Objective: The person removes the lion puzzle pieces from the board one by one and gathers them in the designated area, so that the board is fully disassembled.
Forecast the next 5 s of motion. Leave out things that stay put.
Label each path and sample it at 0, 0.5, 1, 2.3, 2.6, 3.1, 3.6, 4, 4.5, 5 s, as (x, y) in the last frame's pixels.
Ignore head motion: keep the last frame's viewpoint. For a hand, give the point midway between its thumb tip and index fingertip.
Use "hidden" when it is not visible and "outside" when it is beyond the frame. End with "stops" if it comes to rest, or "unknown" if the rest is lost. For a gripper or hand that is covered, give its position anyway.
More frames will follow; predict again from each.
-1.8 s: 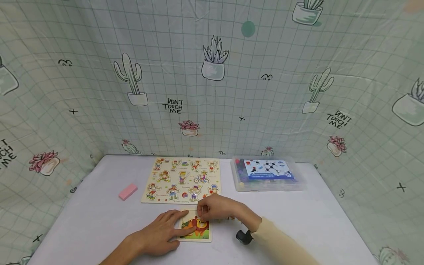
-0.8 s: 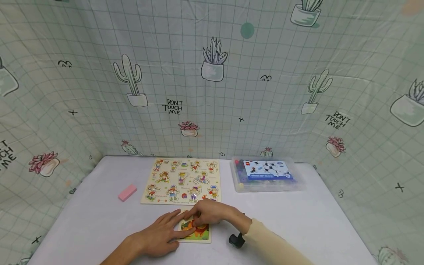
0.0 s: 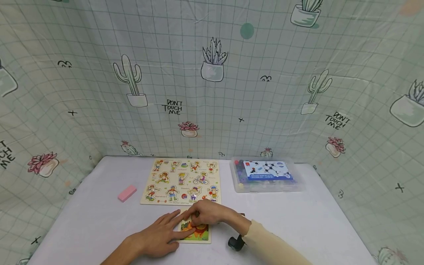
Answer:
green and orange jigsaw piece: (185, 225) (186, 225) (186, 225) (186, 225) (186, 225) (185, 225) (195, 221) (213, 225) (219, 229) (219, 229)
right hand: (190, 221) (189, 220) (189, 220) (189, 221) (189, 221) (188, 220) (198, 213) (215, 217) (222, 223) (222, 224)

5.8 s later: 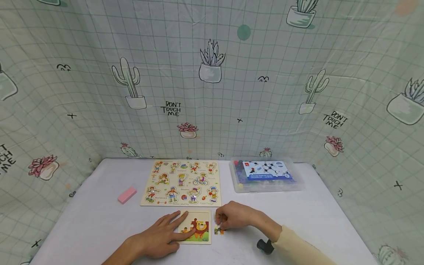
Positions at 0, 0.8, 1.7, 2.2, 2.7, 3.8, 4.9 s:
right hand: (222, 225) (221, 224) (200, 223) stops

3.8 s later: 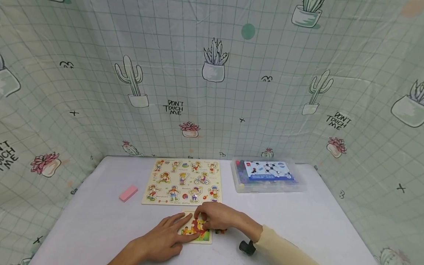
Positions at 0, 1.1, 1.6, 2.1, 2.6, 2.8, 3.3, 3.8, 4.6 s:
red-brown lion mane jigsaw piece: (197, 225) (197, 224) (197, 224) (199, 225) (220, 223) (227, 228) (234, 231) stops
right hand: (201, 222) (201, 220) (200, 218) (202, 217) (221, 215) (229, 219) stops

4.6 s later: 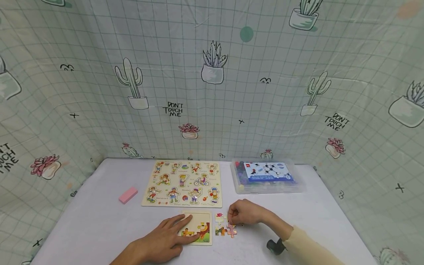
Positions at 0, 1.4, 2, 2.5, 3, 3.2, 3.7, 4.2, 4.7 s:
right hand: (232, 220) (224, 217) (204, 225) (204, 227) (204, 227) (204, 227) (204, 226) (204, 222) (205, 220)

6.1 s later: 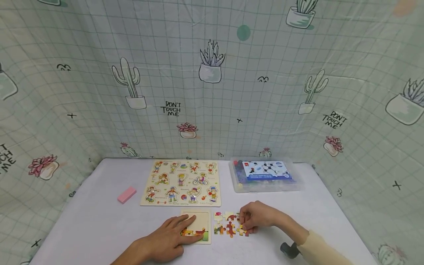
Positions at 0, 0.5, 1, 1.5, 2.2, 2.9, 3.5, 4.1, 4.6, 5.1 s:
right hand: (243, 225) (243, 224) (243, 224) (240, 221) (204, 226) (190, 230) stops

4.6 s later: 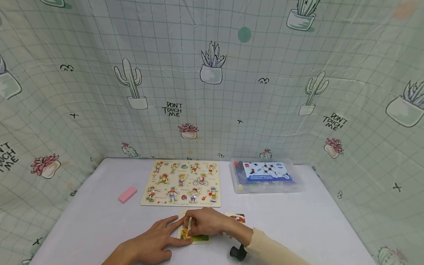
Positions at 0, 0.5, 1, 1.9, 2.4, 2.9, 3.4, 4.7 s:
yellow and green corner jigsaw piece: (186, 234) (187, 234) (188, 233) (217, 232) (220, 243) stops
right hand: (190, 229) (191, 227) (193, 227) (218, 224) (222, 234) (221, 235) (220, 235) (196, 231)

